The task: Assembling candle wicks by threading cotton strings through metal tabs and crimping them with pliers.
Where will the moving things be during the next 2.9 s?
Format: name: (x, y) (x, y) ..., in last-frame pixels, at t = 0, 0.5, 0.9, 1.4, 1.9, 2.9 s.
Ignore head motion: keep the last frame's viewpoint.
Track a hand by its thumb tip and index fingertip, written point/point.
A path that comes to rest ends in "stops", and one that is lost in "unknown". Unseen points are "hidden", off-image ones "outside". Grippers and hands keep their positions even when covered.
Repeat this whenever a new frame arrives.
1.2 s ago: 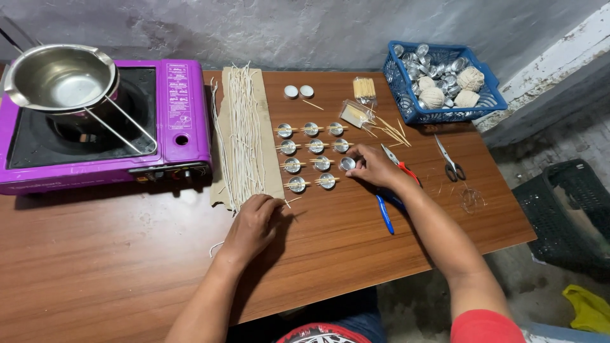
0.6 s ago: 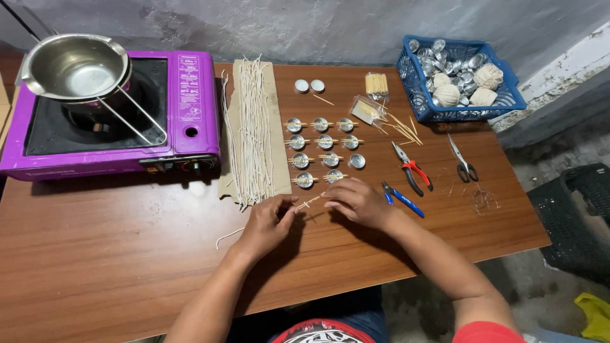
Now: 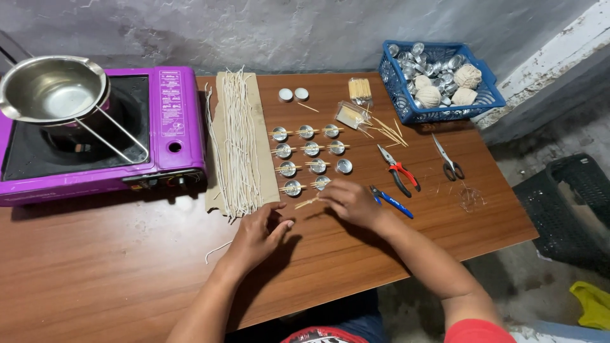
toothpick holder with short wick: (309, 202) (345, 165) stops
left hand: (288, 225)/(287, 208) (281, 230)/(280, 226) (282, 231)/(280, 227) (282, 231)/(280, 227) (283, 230)/(278, 228) (245, 221)/(239, 223)
right hand: (320, 201)/(318, 198) (358, 164)/(355, 160) (356, 165)/(354, 161) (355, 166)/(353, 161) (356, 164)/(354, 160) (365, 202)/(363, 196)

